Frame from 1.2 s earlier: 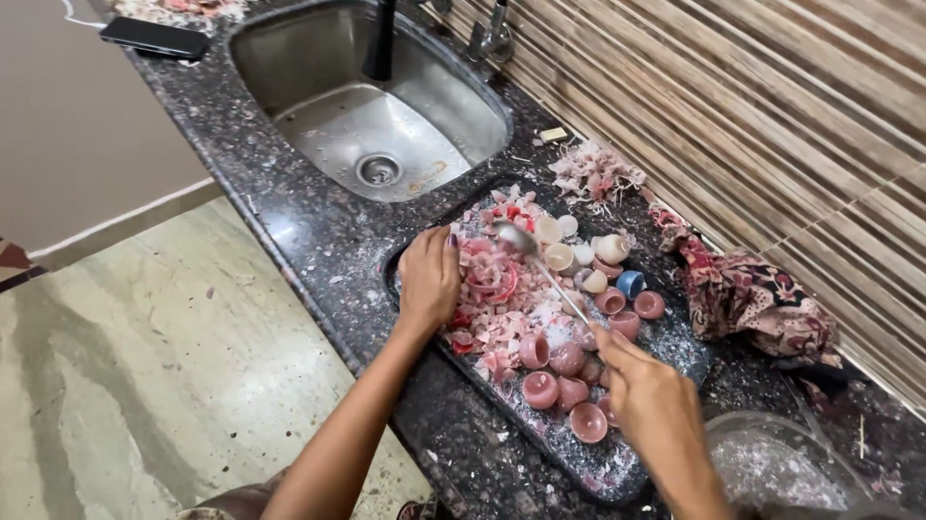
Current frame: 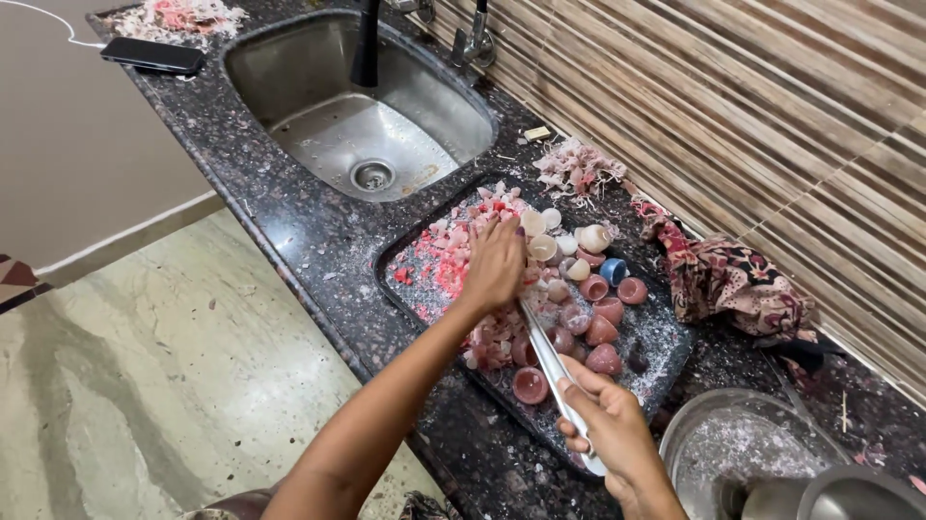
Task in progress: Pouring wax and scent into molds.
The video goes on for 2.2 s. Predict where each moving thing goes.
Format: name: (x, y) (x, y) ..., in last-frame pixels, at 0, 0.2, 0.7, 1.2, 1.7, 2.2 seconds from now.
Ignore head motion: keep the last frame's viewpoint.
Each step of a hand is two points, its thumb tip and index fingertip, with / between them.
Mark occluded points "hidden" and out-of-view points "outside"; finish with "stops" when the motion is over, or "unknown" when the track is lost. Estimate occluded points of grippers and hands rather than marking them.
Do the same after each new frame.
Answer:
long metal spoon: (547, 358) (549, 357) (565, 358) (571, 364) (490, 412) outside
clump of pink and red wax shavings: hidden (504, 264) (511, 266) (506, 277) (389, 323) outside
left hand: (514, 233)/(512, 219) (484, 208)/(500, 197) (418, 258)/(437, 238) (384, 330)/(402, 306) (202, 418)/(239, 380) outside
right hand: (564, 387)/(555, 359) (571, 392)/(562, 366) (594, 397)/(577, 367) (604, 406)/(585, 371) (538, 460)/(519, 419) outside

